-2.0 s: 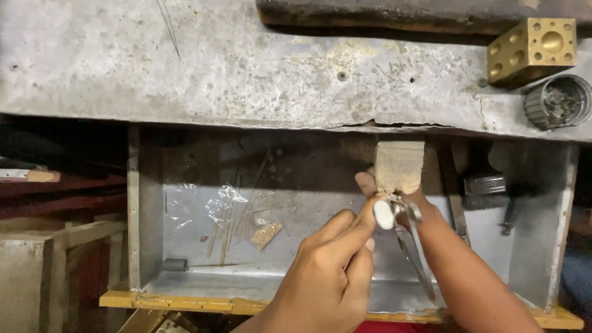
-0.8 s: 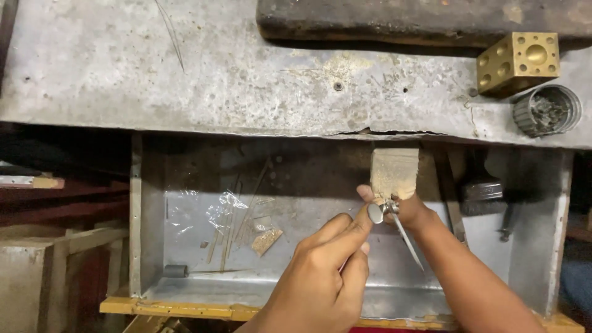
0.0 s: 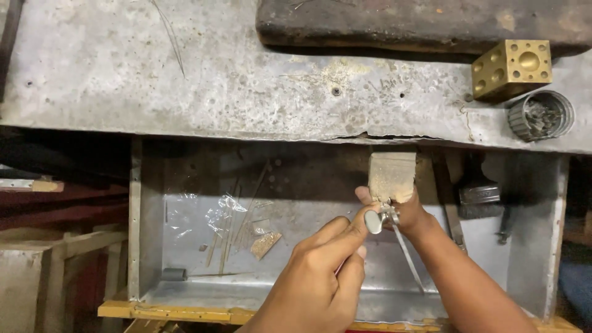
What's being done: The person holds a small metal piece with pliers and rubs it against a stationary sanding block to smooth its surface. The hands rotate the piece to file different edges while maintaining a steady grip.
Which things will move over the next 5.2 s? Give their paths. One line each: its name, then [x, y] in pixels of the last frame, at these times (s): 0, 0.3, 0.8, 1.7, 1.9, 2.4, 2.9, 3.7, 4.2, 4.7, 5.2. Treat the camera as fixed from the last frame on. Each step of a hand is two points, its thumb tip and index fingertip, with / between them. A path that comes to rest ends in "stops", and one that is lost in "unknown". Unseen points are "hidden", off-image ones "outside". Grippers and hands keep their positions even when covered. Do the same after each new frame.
jeweler's saw with metal frame: [405, 250] [411, 247] [408, 243] [407, 245] [409, 242] [427, 241] [414, 238] [431, 259] [408, 230] [405, 232] [424, 255]
small metal piece: [383, 204] hidden hidden hidden hidden [371, 199] [371, 200] [370, 200] [372, 198] stops
left hand: [360, 249]/[382, 205] [360, 250]/[377, 201] [356, 249]/[368, 200] stops
right hand: [359, 191]/[393, 197] [354, 192]/[379, 214] [351, 191]/[372, 214] [351, 193]/[377, 214] [353, 198]/[361, 210] [354, 198]/[373, 205] [358, 195]/[379, 206] [352, 188]/[378, 204] [351, 186]/[377, 203] [348, 196]/[375, 210] [349, 191]/[376, 204]

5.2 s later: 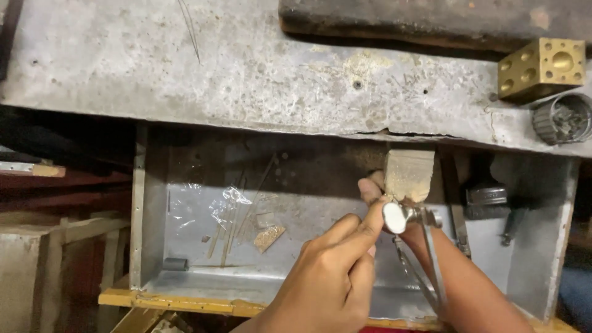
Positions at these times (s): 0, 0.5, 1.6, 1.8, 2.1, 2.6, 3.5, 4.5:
jeweler's saw with metal frame: [431, 259] [429, 232] [408, 230] [416, 237] [408, 231] [427, 236] [405, 226] [402, 225]
small metal piece: [389, 197] hidden hidden hidden hidden hidden [391, 211] [391, 216]
left hand: [368, 250]/[387, 202] [365, 253]/[387, 203] [365, 253]/[389, 205] [365, 255]/[386, 205] [363, 257]/[386, 209] [361, 258]/[384, 208] [363, 259]/[387, 210] [359, 260]/[390, 216]
right hand: [356, 193]/[383, 206] [376, 192]/[385, 202] [357, 188]/[380, 203] [356, 191]/[380, 209] [357, 193]/[377, 211] [358, 190]/[382, 212] [356, 195]/[386, 210] [361, 197]/[383, 215]

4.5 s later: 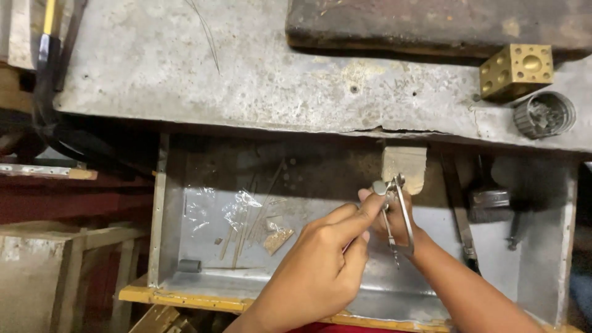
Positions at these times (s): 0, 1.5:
jeweler's saw with metal frame: [405, 216] [351, 265]
left hand: [361, 236]/[389, 197] [288, 279]/[294, 266]
right hand: [366, 191]/[387, 207] [377, 241]/[376, 188]

